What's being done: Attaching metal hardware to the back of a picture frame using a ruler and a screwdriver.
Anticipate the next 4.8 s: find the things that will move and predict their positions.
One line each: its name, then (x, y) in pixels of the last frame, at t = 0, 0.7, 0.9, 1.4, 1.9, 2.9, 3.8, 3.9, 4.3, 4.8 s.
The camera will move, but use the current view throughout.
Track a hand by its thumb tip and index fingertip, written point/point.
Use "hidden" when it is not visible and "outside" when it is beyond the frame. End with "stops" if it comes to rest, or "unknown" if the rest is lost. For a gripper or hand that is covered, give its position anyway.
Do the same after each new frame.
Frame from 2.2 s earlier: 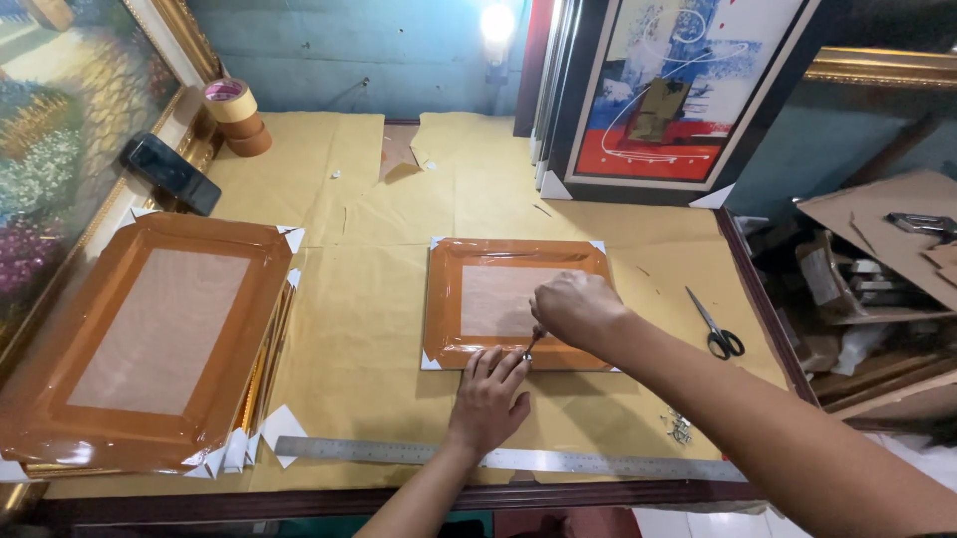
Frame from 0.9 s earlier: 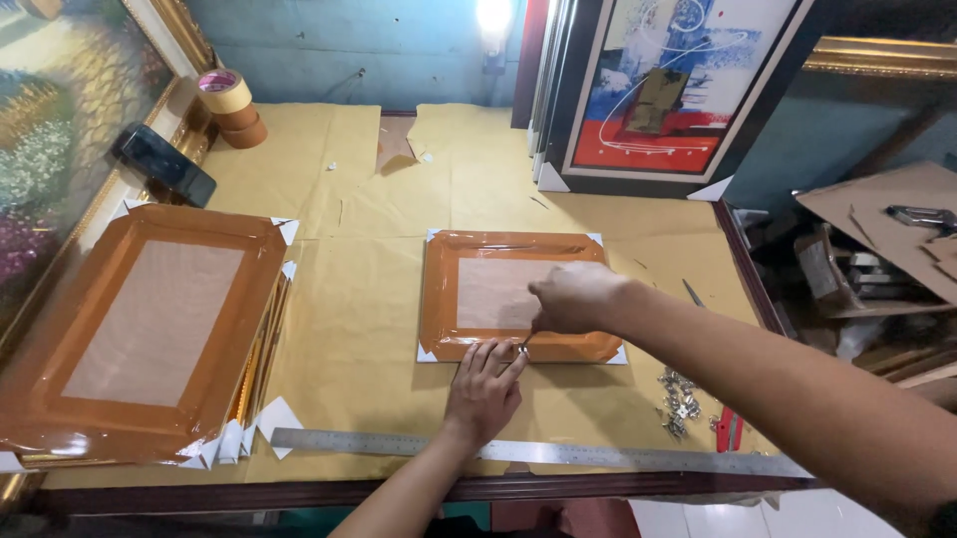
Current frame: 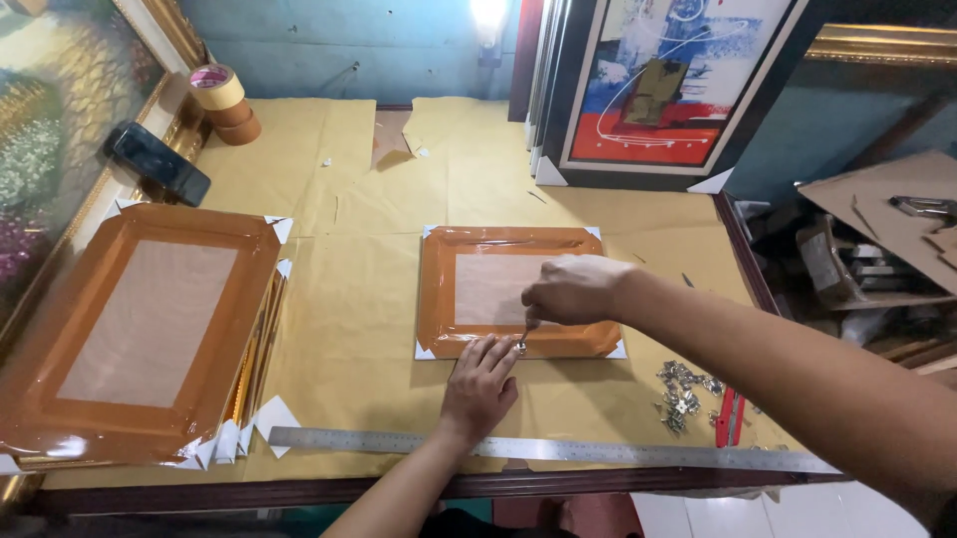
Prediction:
right hand: (533, 310)/(544, 317) (533, 325)/(546, 313) (550, 304)/(520, 296) (538, 315)/(550, 291) (546, 300)/(563, 292) (545, 321)/(547, 318) (553, 309)/(532, 321) (552, 309)/(541, 320) (567, 315)/(522, 312) (535, 325)/(543, 295)

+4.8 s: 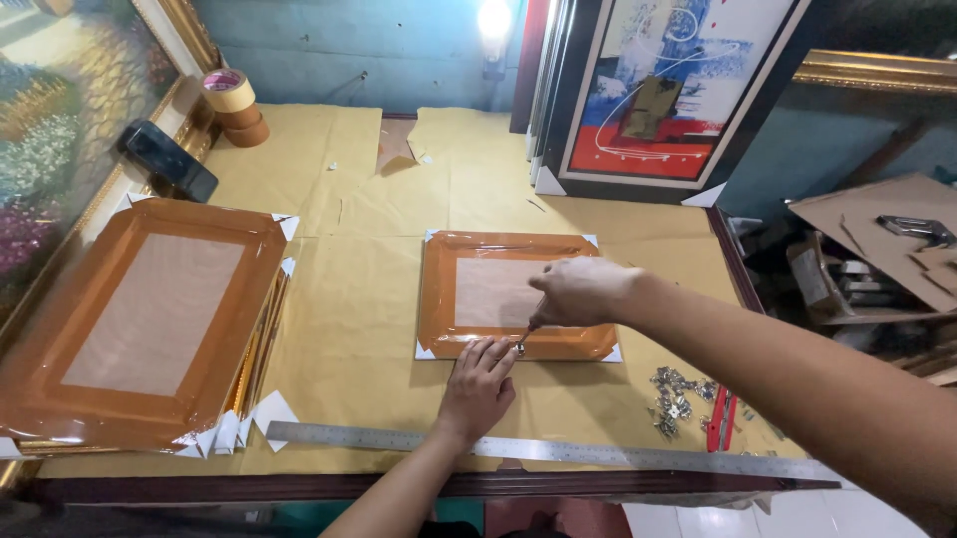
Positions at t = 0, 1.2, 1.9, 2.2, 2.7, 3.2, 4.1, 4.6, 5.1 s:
right hand: (533, 325)/(541, 297) (536, 299)/(571, 302) (552, 322)/(520, 298) (551, 310)/(547, 308) (540, 315)/(540, 323) (545, 313)/(530, 323) (534, 299)/(552, 295) (562, 333)/(552, 312) (559, 297)/(554, 294)

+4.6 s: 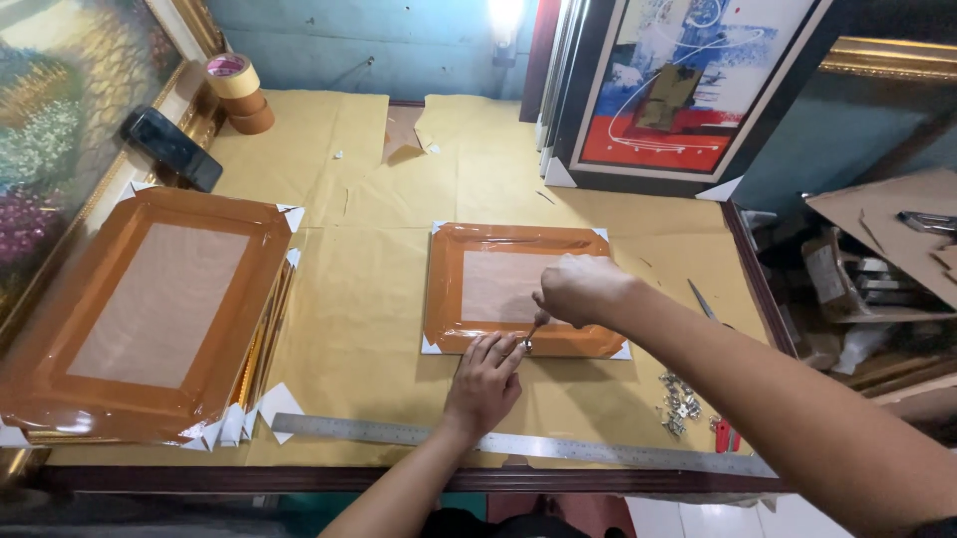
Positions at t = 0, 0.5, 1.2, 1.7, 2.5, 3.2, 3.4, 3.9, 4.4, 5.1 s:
right hand: (572, 332)/(561, 310) (569, 295)/(563, 291) (538, 304)/(541, 288) (549, 299)/(578, 310) (558, 308)/(542, 313) (587, 327)/(580, 306) (569, 315)/(534, 281) (530, 322)/(556, 303) (539, 290)/(565, 318) (577, 308)/(542, 303)

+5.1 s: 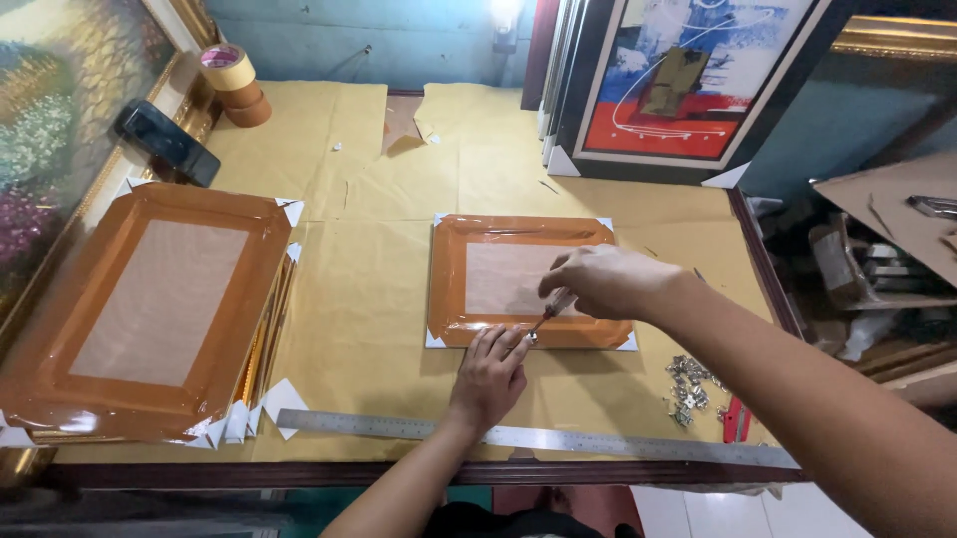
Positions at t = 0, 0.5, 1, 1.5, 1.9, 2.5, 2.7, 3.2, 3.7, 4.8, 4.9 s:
right hand: (584, 302)/(548, 298) (548, 313)/(567, 292) (549, 300)/(565, 301) (560, 289)/(575, 300) (561, 306)/(546, 314) (556, 306)/(560, 313) (555, 300)/(579, 291) (593, 300)/(577, 292) (560, 304)/(572, 322) (559, 300)/(577, 309) (563, 297)/(585, 288)

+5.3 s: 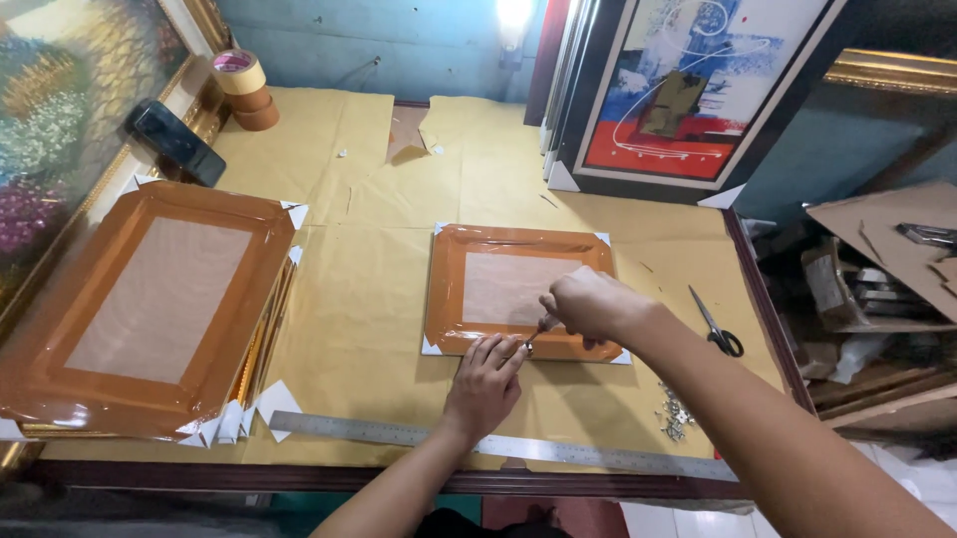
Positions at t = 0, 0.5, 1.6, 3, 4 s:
right hand: (546, 304)/(558, 322) (551, 315)/(556, 329) (555, 310)/(563, 324) (571, 308)/(546, 314) (580, 319)/(544, 290)

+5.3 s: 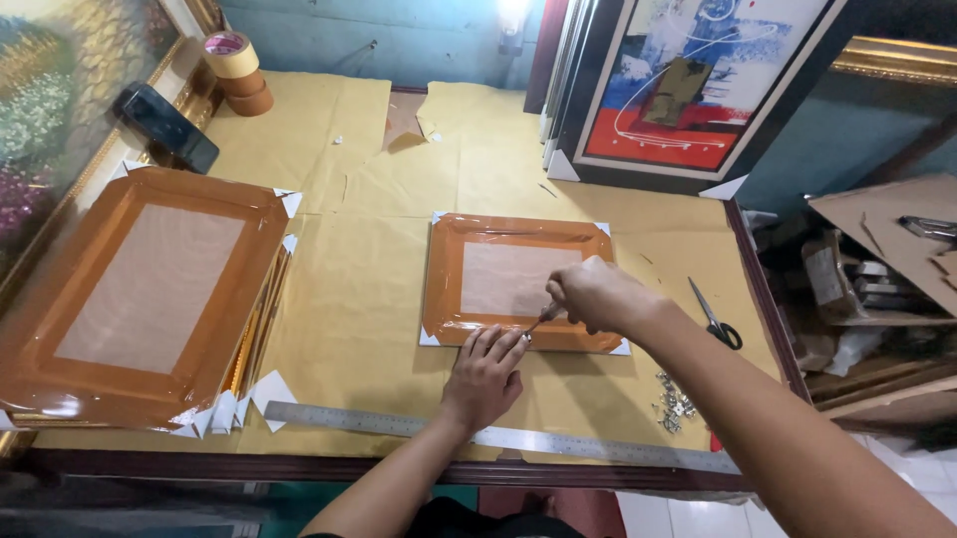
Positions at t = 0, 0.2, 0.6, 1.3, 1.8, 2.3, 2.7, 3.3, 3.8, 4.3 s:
right hand: (553, 291)/(553, 299) (550, 309)/(557, 279) (546, 292)/(566, 310) (578, 305)/(543, 299) (571, 308)/(549, 276) (567, 297)/(577, 287) (564, 310)/(561, 313) (559, 302)/(580, 310) (549, 296)/(564, 314) (546, 313)/(547, 326)

